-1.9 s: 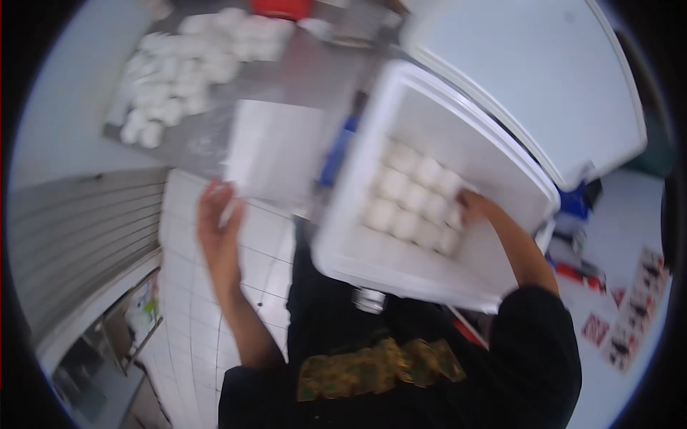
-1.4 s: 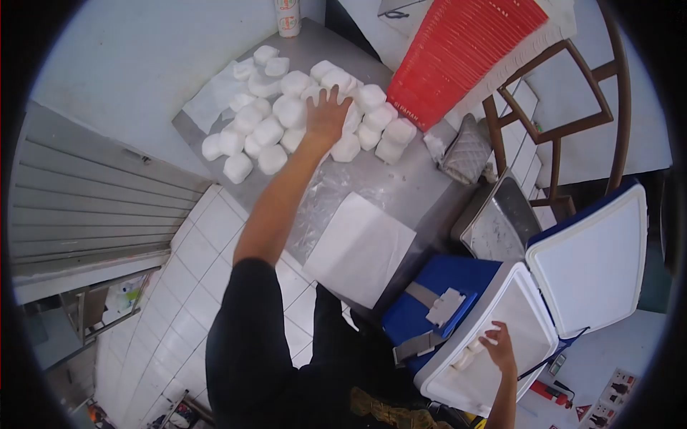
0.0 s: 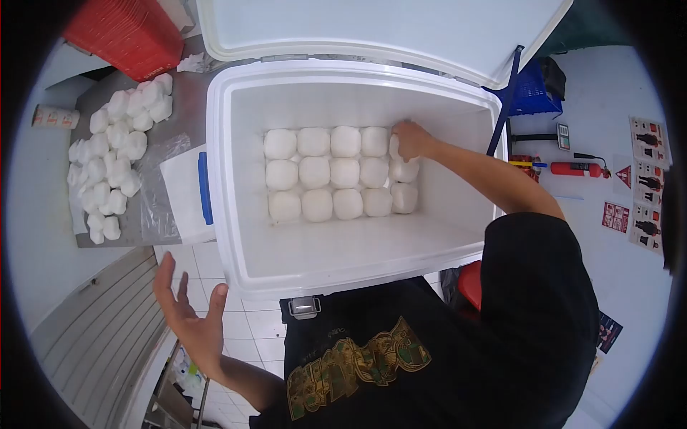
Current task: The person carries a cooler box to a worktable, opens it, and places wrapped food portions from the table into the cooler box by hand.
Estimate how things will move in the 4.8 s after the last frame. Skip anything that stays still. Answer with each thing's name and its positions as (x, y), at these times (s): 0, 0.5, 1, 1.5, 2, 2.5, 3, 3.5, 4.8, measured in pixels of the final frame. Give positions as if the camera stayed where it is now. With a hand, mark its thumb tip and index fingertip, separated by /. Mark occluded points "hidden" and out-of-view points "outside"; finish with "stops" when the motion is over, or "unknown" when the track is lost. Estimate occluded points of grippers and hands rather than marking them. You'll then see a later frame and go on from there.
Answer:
white wrapped food portion: hidden hidden hidden (101, 164) (101, 164) (86, 181) (176, 157) (283, 207) (291, 216)
white wrapped food portion: hidden hidden hidden hidden hidden (90, 195) (97, 192) (109, 168) (288, 187)
left hand: (224, 286)/(170, 257) (232, 300)/(201, 285) (228, 289)/(199, 273) (144, 247)/(125, 245) (100, 194)/(85, 189) (105, 202)/(98, 183) (106, 203)/(97, 180) (89, 187)/(124, 130) (294, 168)/(298, 167)
right hand: (407, 156)/(397, 137) (399, 145)/(409, 149) (382, 198)/(398, 163) (153, 163)/(128, 118) (96, 180)/(80, 185) (86, 187)/(76, 177) (150, 228)/(165, 162) (284, 232)/(286, 188) (291, 205)/(296, 195)

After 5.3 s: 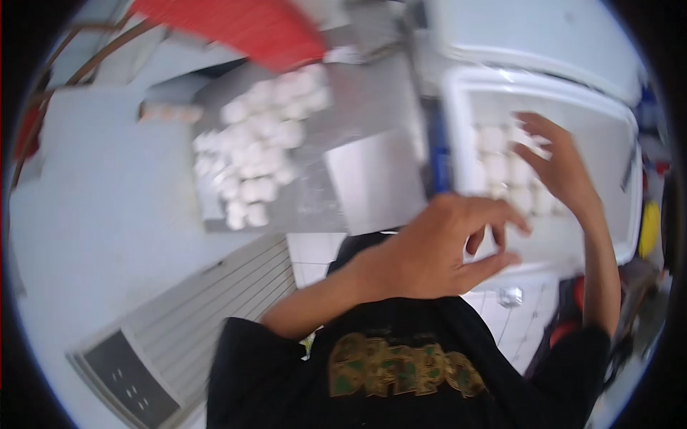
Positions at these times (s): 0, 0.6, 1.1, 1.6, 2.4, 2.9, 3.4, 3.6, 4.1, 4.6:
white wrapped food portion: hidden (245, 217) (258, 213) (265, 215) (498, 142) (465, 144) stops
white wrapped food portion: hidden (232, 208) (234, 210) (241, 216) (279, 219) (336, 202) (527, 182) (501, 210) hidden hidden
left hand: (507, 262)/(520, 236) (231, 229)/(221, 222) (240, 217)/(228, 203) (244, 223)/(237, 212) (269, 224)/(277, 202) (322, 213)/(327, 172) (445, 105)/(435, 66) (343, 153)/(336, 128) (241, 235)/(236, 233) (241, 218)/(234, 219)
right hand: (521, 147)/(521, 118) (250, 230)/(265, 215) (250, 223)/(272, 208) (262, 231)/(270, 214) (498, 144)/(510, 133) (476, 140)/(484, 139) (528, 205)/(524, 170) (507, 219)/(501, 193) (529, 159)/(529, 137) (224, 202)/(223, 177)

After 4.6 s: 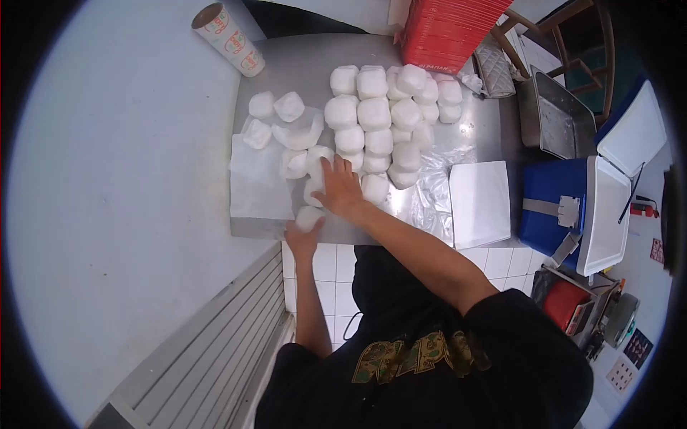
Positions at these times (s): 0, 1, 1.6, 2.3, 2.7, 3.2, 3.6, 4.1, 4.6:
white wrapped food portion: (318, 189) (616, 242) (570, 220) (556, 212) hidden hidden hidden hidden (588, 215)
white wrapped food portion: (309, 219) (575, 204) (582, 199) hidden hidden hidden hidden hidden (584, 196)
white wrapped food portion: (406, 156) (406, 156) (406, 156) (406, 156) (406, 156) (406, 156) (407, 160) (568, 214) (583, 234)
white wrapped food portion: (375, 188) (375, 188) (375, 188) (375, 188) (375, 188) (375, 188) (376, 190) (377, 193) (512, 190)
left hand: (325, 221)/(299, 222) (583, 216)/(567, 177) (581, 202)/(579, 190) (575, 196)/(574, 194) (607, 239)/(608, 238) (380, 199)/(369, 193) (378, 191)/(364, 204) (386, 183)/(374, 193) (526, 204)/(495, 171)
right hand: (318, 195)/(326, 159) (633, 254)/(621, 223) (581, 224)/(571, 209) (566, 214)/(565, 194) (592, 207)/(595, 191) (435, 170)/(447, 161) (395, 161)/(409, 161) (564, 239)/(567, 186) (587, 242)/(582, 223)

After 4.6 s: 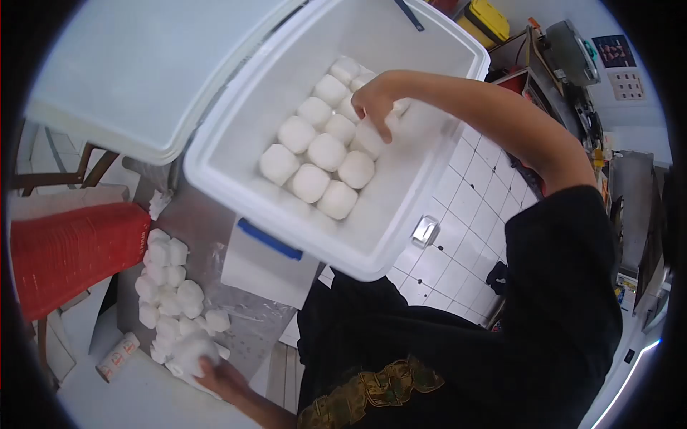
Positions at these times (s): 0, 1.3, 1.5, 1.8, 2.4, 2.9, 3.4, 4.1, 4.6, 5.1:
white wrapped food portion: (195, 355) hidden hidden hidden hidden hidden (345, 123) stops
white wrapped food portion: (167, 327) (167, 327) (167, 327) (167, 327) (169, 349) (296, 138) (313, 108) stops
white wrapped food portion: (165, 343) (165, 343) (165, 343) (165, 343) (168, 337) (170, 384) (166, 331) (366, 89) (385, 115) hidden
left hand: (204, 360)/(185, 347) (211, 286)/(194, 261) (209, 343)/(201, 342) (195, 373)/(190, 376) (172, 336)/(162, 336) (168, 390)/(162, 367) (152, 342)/(134, 309) (193, 222)/(130, 205) (238, 357)/(228, 355) (230, 361)/(229, 363)
right hand: (388, 140)/(364, 117) (275, 147)/(251, 128) (205, 365)/(192, 354) (172, 348)/(163, 322) (175, 362)/(167, 336) (293, 164)/(279, 112) (307, 110)/(315, 92) (375, 101)/(356, 89) (403, 118)/(384, 112) (209, 356)/(196, 342)

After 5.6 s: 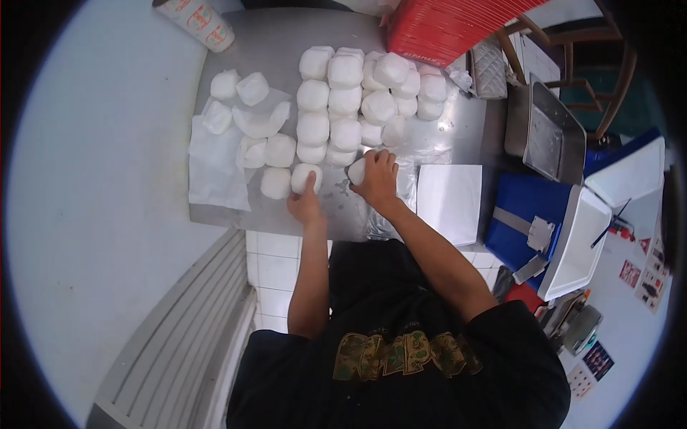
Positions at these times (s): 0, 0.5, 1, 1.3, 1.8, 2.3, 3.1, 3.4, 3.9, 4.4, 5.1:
white wrapped food portion: (361, 172) (490, 261) (571, 240) (555, 248) (553, 247) hidden hidden hidden hidden (559, 252) (559, 252)
white wrapped food portion: (306, 178) (323, 198) (599, 234) (563, 225) (553, 229) hidden hidden hidden hidden (554, 232) (554, 232)
white wrapped food portion: (392, 70) hidden hidden hidden hidden hidden (380, 71) (394, 68) (603, 268) (567, 236) (570, 241)
white wrapped food portion: (379, 106) (379, 106) (379, 106) (379, 106) (379, 106) (379, 106) (379, 106) (365, 103) (379, 102) (566, 206) (570, 214)
left hand: (310, 173)/(295, 185) (338, 197)/(306, 200) (595, 247)/(598, 211) (563, 234)/(561, 212) (551, 231)/(549, 218) (595, 263)/(594, 259) (331, 135)/(319, 124) (376, 128)/(374, 97) (387, 118)/(380, 85) (575, 225)/(567, 181) (574, 221)/(567, 205)
right hand: (355, 184)/(366, 157) (509, 257)/(486, 230) (570, 247)/(571, 229) (559, 252)/(554, 243) (557, 247)/(553, 235) (599, 241)/(601, 233) (377, 83)/(384, 50) (387, 86)/(390, 59) (599, 281)/(597, 242) (566, 242)/(563, 223) (580, 249)/(576, 242)

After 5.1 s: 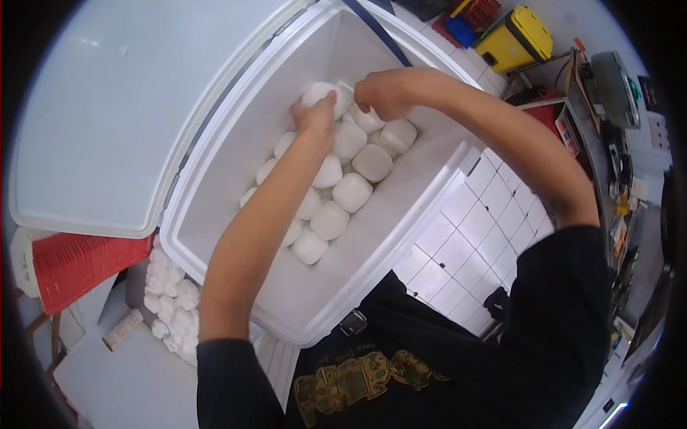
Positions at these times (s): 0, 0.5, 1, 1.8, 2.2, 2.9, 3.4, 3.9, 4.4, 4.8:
white wrapped food portion: (323, 100) (342, 91) hidden hidden hidden hidden (349, 83) stops
white wrapped food portion: hidden hidden hidden (172, 328) (167, 331) (246, 311) (320, 124) stops
white wrapped food portion: (205, 348) (205, 348) (205, 348) (205, 348) (205, 348) (220, 356) (244, 369) (230, 372) (269, 239) (307, 253)
left hand: (336, 93)/(313, 95) (337, 90)/(328, 100) (103, 352)/(111, 342) (176, 361)/(173, 361) (204, 356)/(199, 357) (219, 351)/(216, 355) (241, 364)/(238, 362) (226, 373)/(216, 361) (174, 397)/(151, 362) (249, 387)/(242, 377)
right hand: (389, 108)/(375, 107) (457, 158)/(427, 123) (228, 406)/(202, 394) (182, 331)/(177, 332) (182, 333)/(174, 335) (239, 328)/(242, 259) (316, 135)/(320, 105) (318, 113)/(306, 103) (266, 284)/(252, 231) (312, 264)/(294, 241)

